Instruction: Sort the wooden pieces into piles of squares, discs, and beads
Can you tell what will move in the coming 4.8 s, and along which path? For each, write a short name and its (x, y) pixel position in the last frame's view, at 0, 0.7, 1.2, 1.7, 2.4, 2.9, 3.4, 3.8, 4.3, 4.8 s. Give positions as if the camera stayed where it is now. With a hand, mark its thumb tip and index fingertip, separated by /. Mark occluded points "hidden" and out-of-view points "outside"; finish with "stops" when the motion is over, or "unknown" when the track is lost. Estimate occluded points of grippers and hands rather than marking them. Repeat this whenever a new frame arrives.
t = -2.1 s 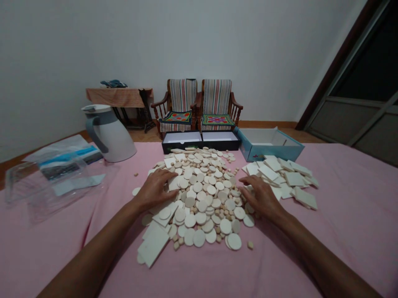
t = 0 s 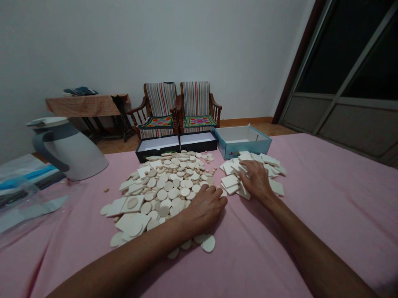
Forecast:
left hand: (223, 207)/(221, 207) (226, 219)/(221, 208) (221, 210)/(220, 200) (220, 201)/(217, 199) (211, 199)/(210, 195) (184, 188)/(182, 188) (160, 184)/(161, 183) (201, 198)/(200, 183) (203, 196)/(204, 185) (206, 196)/(205, 185)
right hand: (240, 172)/(238, 165) (201, 154)/(203, 156) (204, 162)/(207, 159) (196, 171)/(201, 171) (190, 172)/(194, 173) (164, 171)/(168, 170) (172, 167)/(173, 166) (227, 199)/(210, 180) (215, 192)/(210, 184) (210, 190)/(208, 185)

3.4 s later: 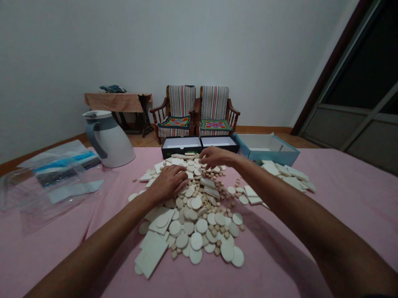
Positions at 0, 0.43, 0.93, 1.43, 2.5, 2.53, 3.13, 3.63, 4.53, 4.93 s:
left hand: (187, 180)/(187, 180) (225, 200)/(224, 185) (225, 199)/(225, 188) (227, 199)/(225, 188) (200, 176)/(198, 173) (196, 175)/(195, 172) (213, 190)/(221, 187) (225, 191)/(226, 190) (218, 179)/(221, 179) (182, 168)/(182, 168)
right hand: (199, 166)/(199, 165) (250, 206)/(231, 184) (238, 196)/(232, 188) (232, 194)/(229, 188) (201, 175)/(201, 173) (197, 174)/(198, 172) (246, 197)/(236, 187) (246, 199)/(237, 192) (232, 209)/(227, 202) (205, 181)/(198, 174)

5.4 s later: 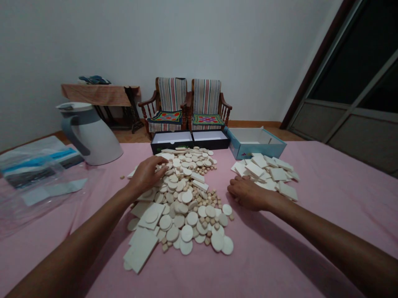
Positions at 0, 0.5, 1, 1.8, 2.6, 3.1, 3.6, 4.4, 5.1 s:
square wooden tile: (200, 185) (200, 185) (200, 185) (201, 184) (266, 160) hidden hidden hidden hidden
square wooden tile: hidden hidden hidden hidden (231, 162) (227, 162) (251, 164) hidden hidden
left hand: (168, 167)/(168, 165) (166, 173)/(166, 171) (156, 175)/(158, 171) (160, 177)/(161, 174) (160, 177)/(162, 174) (159, 177)/(161, 174) (159, 177)/(161, 175) (183, 153)/(182, 149) (186, 164)/(182, 162)
right hand: (237, 196)/(235, 198) (202, 177)/(201, 178) (199, 181)/(197, 170) (205, 191)/(203, 190) (262, 155)/(263, 152) (226, 166)/(227, 163) (254, 169)/(249, 159) (199, 150)/(203, 150) (203, 170)/(204, 166)

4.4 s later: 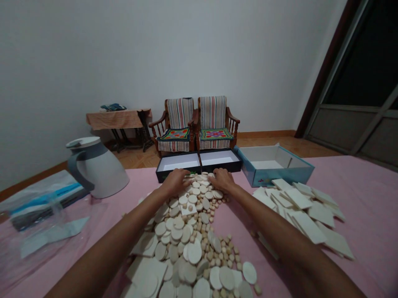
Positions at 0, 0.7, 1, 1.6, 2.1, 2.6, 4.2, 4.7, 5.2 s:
left hand: (191, 181)/(190, 176) (194, 198)/(190, 194) (185, 174)/(184, 167) (180, 177)/(180, 181) (186, 171)/(188, 170) (208, 195)/(203, 186) (213, 195)/(213, 189) (213, 195)/(213, 189) (202, 185)/(191, 199)
right hand: (209, 176)/(214, 175) (215, 202)/(215, 196) (224, 170)/(219, 164) (226, 176)/(220, 177) (222, 168)/(219, 169) (207, 194)/(204, 183) (218, 203)/(218, 192) (219, 201)/(212, 198) (186, 225)/(178, 217)

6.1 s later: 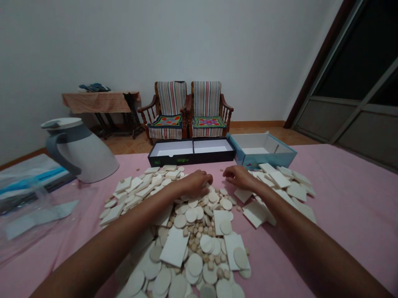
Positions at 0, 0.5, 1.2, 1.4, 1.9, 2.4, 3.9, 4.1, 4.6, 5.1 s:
square wooden tile: (174, 247) (174, 247) (174, 247) (174, 247) (174, 247) (174, 247) (174, 247) (174, 247) (174, 247) outside
left hand: (206, 191)/(210, 186) (192, 201)/(191, 203) (176, 214)/(179, 212) (176, 215)/(179, 213) (176, 216)/(179, 213) (176, 215)/(180, 212) (179, 215)/(181, 211) (178, 217)/(181, 211) (165, 213)/(169, 209) outside
right hand: (229, 178)/(223, 177) (224, 191)/(222, 189) (223, 178)/(219, 177) (214, 181)/(210, 179) (221, 174)/(216, 172) (228, 192)/(223, 193) (250, 227)/(248, 228) (237, 212)/(234, 209) outside (236, 234)/(232, 235)

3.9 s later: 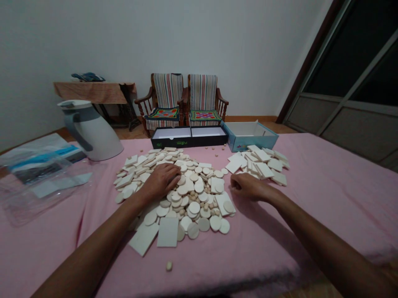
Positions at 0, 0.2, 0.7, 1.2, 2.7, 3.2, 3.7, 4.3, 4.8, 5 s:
square wooden tile: (168, 232) (168, 232) (168, 232) (172, 231) (137, 247) (140, 233) stops
left hand: (180, 177)/(181, 176) (180, 178)/(181, 176) (170, 174)/(172, 173) (171, 245)/(173, 249) (171, 239)/(180, 205) (177, 189)/(182, 180) (177, 186)/(183, 180) (237, 235)/(243, 221) (198, 190)/(200, 188) (188, 175)/(189, 175)
right hand: (235, 187)/(234, 189) (225, 175)/(223, 174) (188, 239)/(181, 244) (224, 188)/(221, 189) (186, 226)/(184, 217) (176, 258)/(167, 256) (206, 180)/(201, 181) (230, 164)/(227, 164) (221, 171)/(220, 166) (209, 170)/(212, 163)

